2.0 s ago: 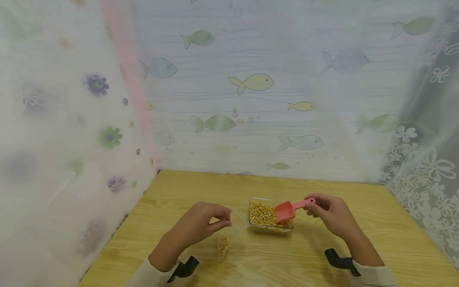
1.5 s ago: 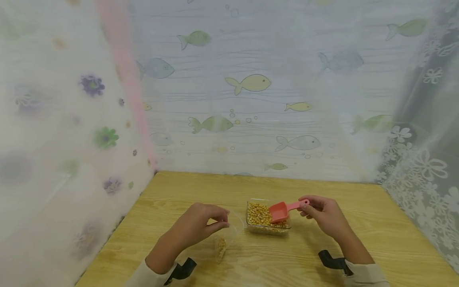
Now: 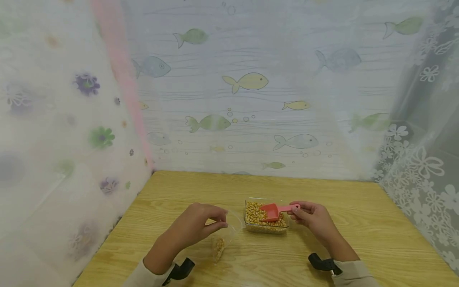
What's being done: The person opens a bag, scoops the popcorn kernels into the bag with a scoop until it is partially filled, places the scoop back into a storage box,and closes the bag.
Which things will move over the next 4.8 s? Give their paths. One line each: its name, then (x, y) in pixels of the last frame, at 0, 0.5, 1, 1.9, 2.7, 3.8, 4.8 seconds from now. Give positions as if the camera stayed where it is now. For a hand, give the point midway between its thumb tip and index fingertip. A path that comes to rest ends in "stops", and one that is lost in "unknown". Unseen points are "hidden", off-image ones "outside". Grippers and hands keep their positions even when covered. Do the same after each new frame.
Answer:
pink plastic scoop: (275, 210) (274, 211) (273, 210) (277, 210) (277, 207) (276, 205) (267, 204)

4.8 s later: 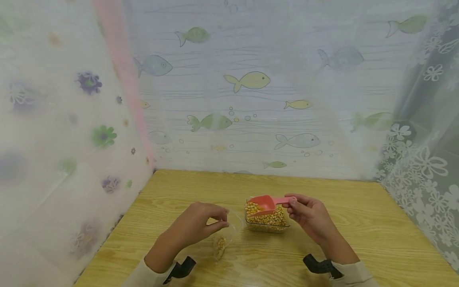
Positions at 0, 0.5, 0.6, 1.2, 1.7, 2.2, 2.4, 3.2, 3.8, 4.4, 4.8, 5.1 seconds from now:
pink plastic scoop: (268, 203) (261, 208) (260, 209) (253, 213) (251, 214) (249, 215) (248, 216) (246, 217) (245, 218) (253, 211) (263, 204) (268, 202)
right hand: (285, 198) (279, 200) (278, 201) (271, 203) (270, 204) (268, 205) (268, 205) (265, 207) (264, 209) (273, 201) (283, 194) (288, 192)

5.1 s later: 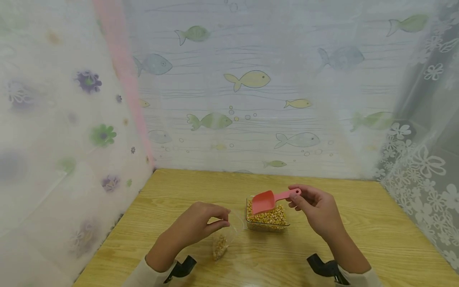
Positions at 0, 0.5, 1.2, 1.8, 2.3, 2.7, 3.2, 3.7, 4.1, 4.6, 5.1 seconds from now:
pink plastic scoop: (268, 201) (281, 202) (289, 206) (284, 210) (279, 211) (278, 211) (277, 211) (273, 211) (273, 211) (276, 210) (277, 208)
right hand: (288, 191) (296, 189) (301, 191) (298, 195) (294, 199) (294, 200) (293, 202) (289, 203) (288, 203) (293, 202) (295, 200)

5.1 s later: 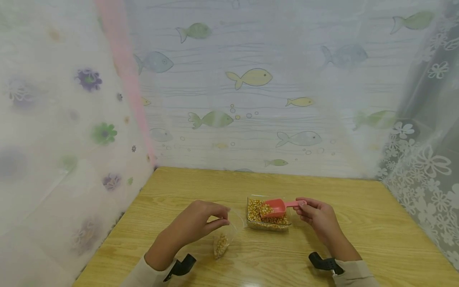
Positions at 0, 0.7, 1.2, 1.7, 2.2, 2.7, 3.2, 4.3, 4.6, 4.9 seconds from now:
pink plastic scoop: (278, 207) (276, 204) (271, 203) (266, 204) (258, 208) (252, 212) (248, 214) (246, 215) stops
right hand: (296, 200) (292, 196) (289, 194) (285, 195) (277, 198) (270, 201) (268, 203) (264, 205) stops

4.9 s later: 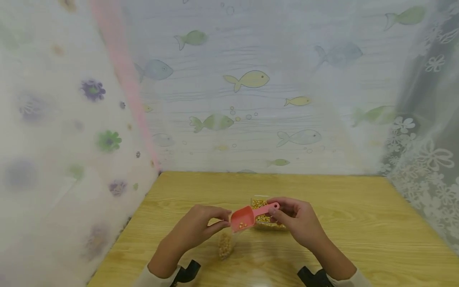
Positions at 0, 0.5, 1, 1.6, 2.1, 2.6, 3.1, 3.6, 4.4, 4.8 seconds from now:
pink plastic scoop: (247, 216) (247, 217) (247, 218) (250, 215) (248, 203) (251, 202) (257, 197) (272, 195) (291, 199) (292, 201)
small clear plastic bag: (226, 240) (227, 240) (228, 241) (228, 238) (228, 226) stops
left hand: (229, 225) (232, 224) (234, 225) (234, 218) (228, 205) (229, 206) (226, 204) stops
right hand: (266, 206) (265, 207) (265, 207) (267, 204) (267, 198) (269, 196) (278, 191) (291, 185) (306, 188) (305, 191)

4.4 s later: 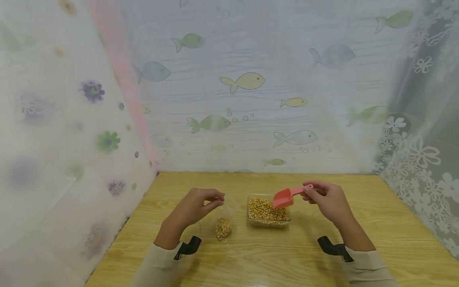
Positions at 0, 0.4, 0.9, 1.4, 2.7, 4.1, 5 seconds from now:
pink plastic scoop: (287, 197) (288, 199) (283, 200) (279, 201) (270, 205) (277, 199) (275, 192)
right hand: (301, 186) (300, 189) (296, 192) (294, 193) (284, 198) (294, 193) (293, 188)

